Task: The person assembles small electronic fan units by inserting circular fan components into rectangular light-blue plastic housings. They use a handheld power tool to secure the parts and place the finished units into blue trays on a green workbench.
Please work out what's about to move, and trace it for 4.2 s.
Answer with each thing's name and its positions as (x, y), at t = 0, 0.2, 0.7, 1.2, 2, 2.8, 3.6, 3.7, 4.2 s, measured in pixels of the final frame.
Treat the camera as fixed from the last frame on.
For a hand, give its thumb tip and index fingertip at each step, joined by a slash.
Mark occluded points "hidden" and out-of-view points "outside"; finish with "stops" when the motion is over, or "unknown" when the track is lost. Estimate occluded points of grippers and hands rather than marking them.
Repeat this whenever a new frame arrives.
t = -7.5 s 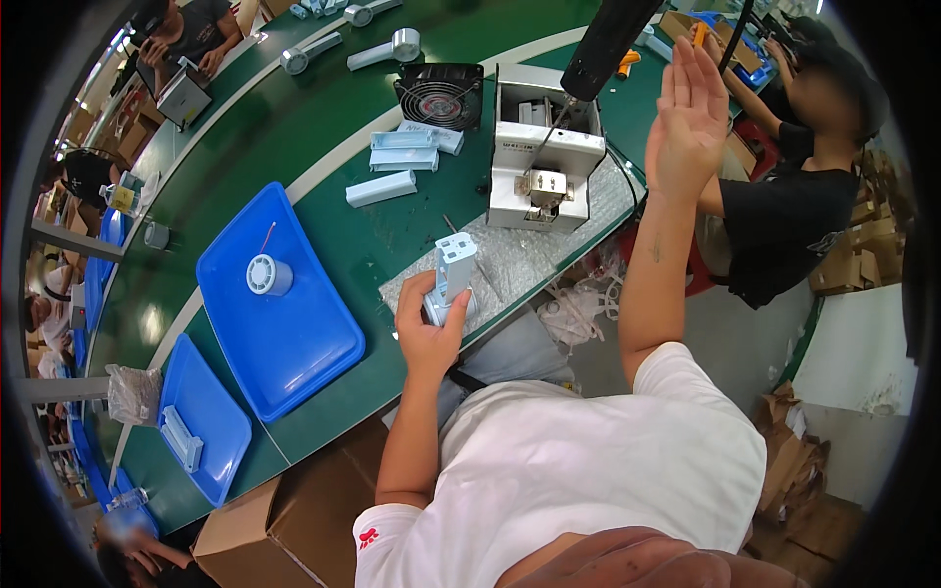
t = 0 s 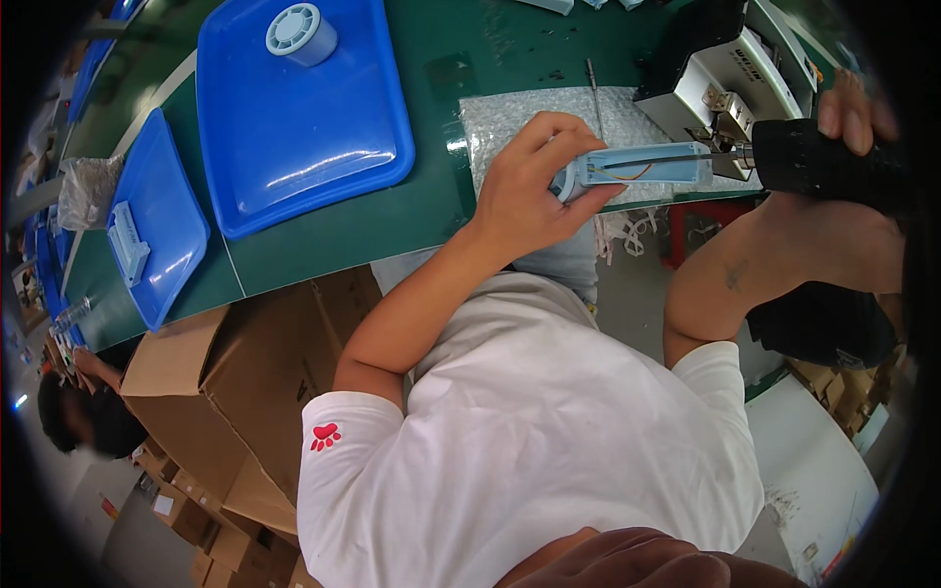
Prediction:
light-blue round fan head: (569, 179) (570, 181) (571, 179) outside hidden hidden hidden hidden hidden
light-blue rectangular housing: (647, 163) (647, 168) (651, 170) outside outside outside hidden hidden hidden
black electric screwdriver: hidden (827, 167) (824, 189) (893, 172) hidden hidden hidden hidden hidden
light-blue rectangular housing: hidden hidden hidden hidden hidden hidden (474, 152) (487, 154) (511, 146)
light-blue rectangular housing: hidden hidden hidden hidden hidden hidden (448, 79) (464, 83) (503, 75)
light-blue rectangular housing: hidden hidden hidden hidden hidden hidden (459, 120) (474, 122) (507, 113)
left hand: (607, 189)/(599, 151) (609, 191)/(601, 153) (610, 192)/(603, 152) outside (150, 199)/(129, 211) (149, 207)/(133, 232) (460, 160)/(438, 100) (479, 163)/(468, 102) (506, 158)/(501, 91)

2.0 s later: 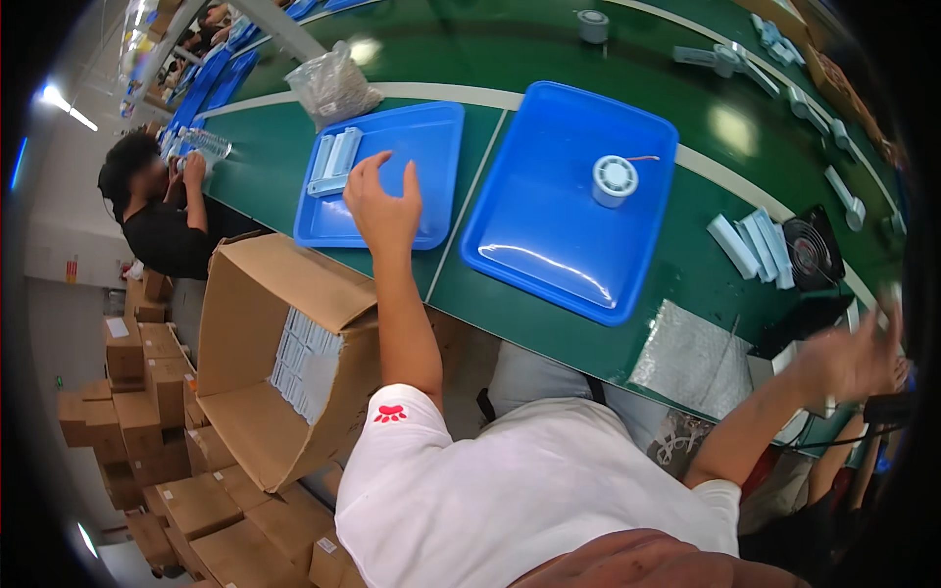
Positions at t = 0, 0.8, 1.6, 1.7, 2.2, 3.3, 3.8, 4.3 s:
light-blue round fan head: (615, 179) (615, 179) (615, 179) (615, 179) (615, 179) (665, 391) (651, 408) (642, 421)
light-blue round fan head: (593, 26) (605, 33) (597, 123) stops
light-blue rectangular housing: hidden hidden (658, 335) (662, 340) (673, 342) (737, 361) (767, 371) (715, 376)
light-blue rectangular housing: hidden hidden (677, 287) (681, 294) (697, 299) (678, 283) stops
light-blue rectangular housing: hidden hidden (666, 313) (671, 318) (684, 322) (670, 305) stops
left hand: (412, 164)/(384, 152) (367, 154)/(335, 155) (645, 334)/(664, 295) (651, 342)/(675, 306) (664, 347)/(690, 308) (693, 379)/(683, 380) (685, 398)/(673, 396) (679, 414)/(669, 401)
right hand: (865, 305)/(886, 300) (604, 45)/(598, 17) (698, 245)/(704, 212) (709, 276)/(716, 246) (669, 358)/(704, 315) (756, 388)/(740, 338) (787, 389)/(748, 327) (718, 396)/(713, 351)

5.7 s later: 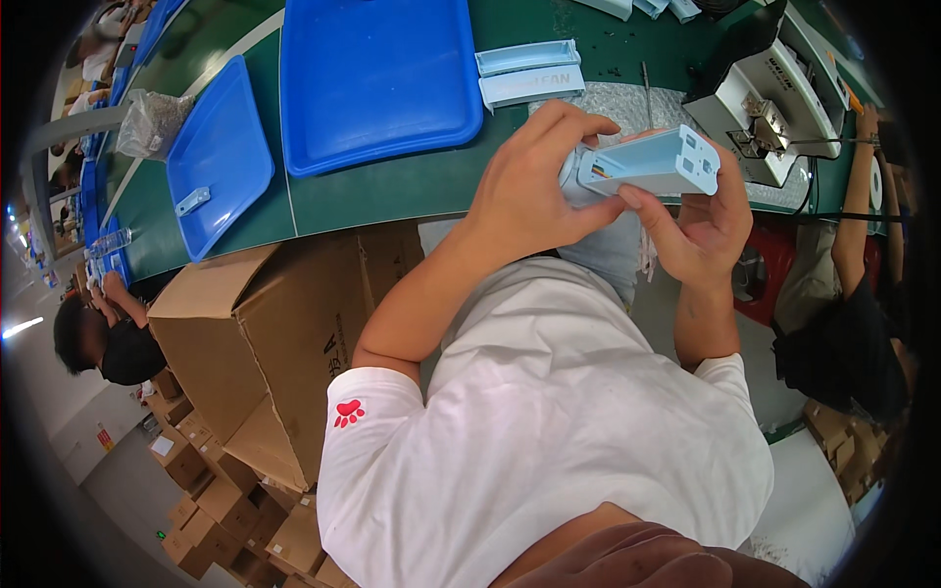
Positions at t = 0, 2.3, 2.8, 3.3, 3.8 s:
light-blue round fan head: (579, 176) (607, 154) (609, 159) (608, 166) (575, 139)
light-blue rectangular housing: (650, 163) (679, 137) (682, 144) (683, 156) (619, 108)
left hand: (611, 198)/(611, 134) (643, 168)/(637, 128) (645, 171)/(638, 130) (642, 175)/(636, 135) (611, 147)/(603, 107)

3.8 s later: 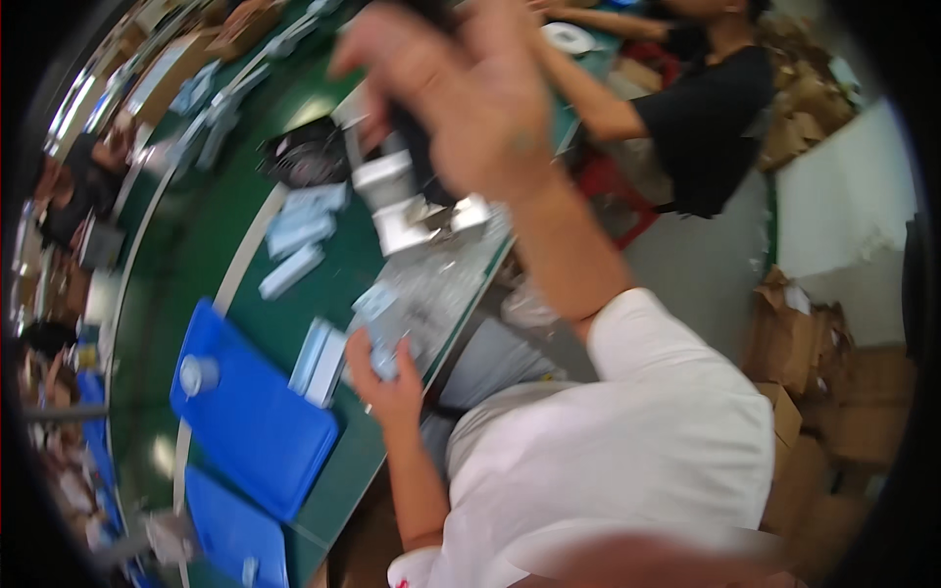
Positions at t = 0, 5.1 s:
black electric screwdriver: (412, 110) (536, 116)
light-blue round fan head: (384, 360) (332, 399)
light-blue rectangular housing: (378, 316) (327, 380)
left hand: (401, 341)/(371, 328) (433, 335)/(401, 327)
right hand: (354, 41)/outside (462, 209)/(383, 142)

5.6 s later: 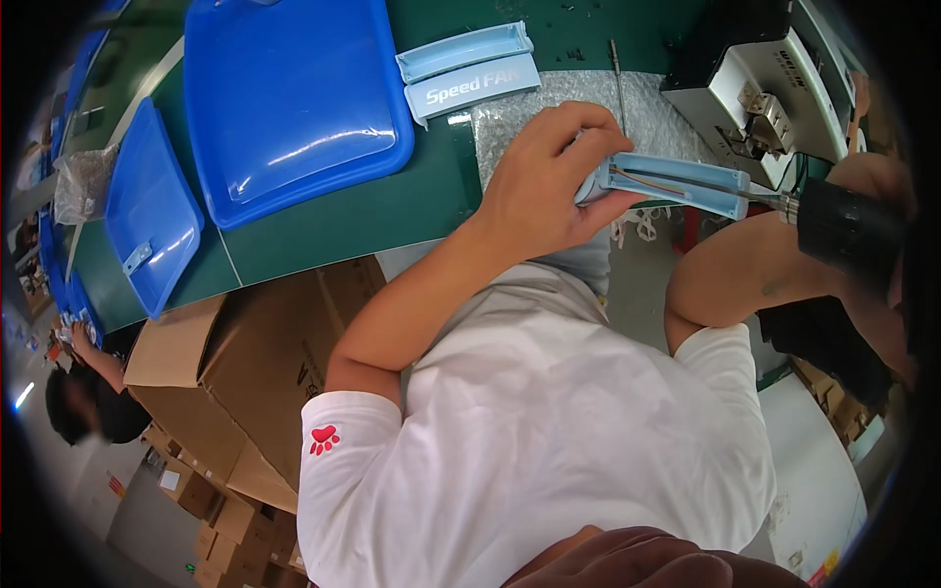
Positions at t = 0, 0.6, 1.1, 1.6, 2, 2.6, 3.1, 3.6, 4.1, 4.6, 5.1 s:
black electric screwdriver: (871, 178) (886, 163) hidden hidden hidden hidden hidden hidden hidden hidden hidden
light-blue round fan head: (593, 182) outside hidden hidden hidden hidden hidden hidden hidden hidden hidden
light-blue round fan head: outside outside outside outside (237, 78) (523, 264) (534, 217) (522, 168) (538, 171) (531, 177) (534, 186)
light-blue rectangular housing: (678, 182) outside hidden hidden hidden hidden hidden hidden hidden hidden hidden
light-blue rectangular housing: (463, 50) (463, 50) (463, 50) (451, 24) outside (586, 18) (634, 60) (657, 157) (651, 153) (639, 151) (612, 156)
left hand: (624, 190)/(624, 147) outside unknown

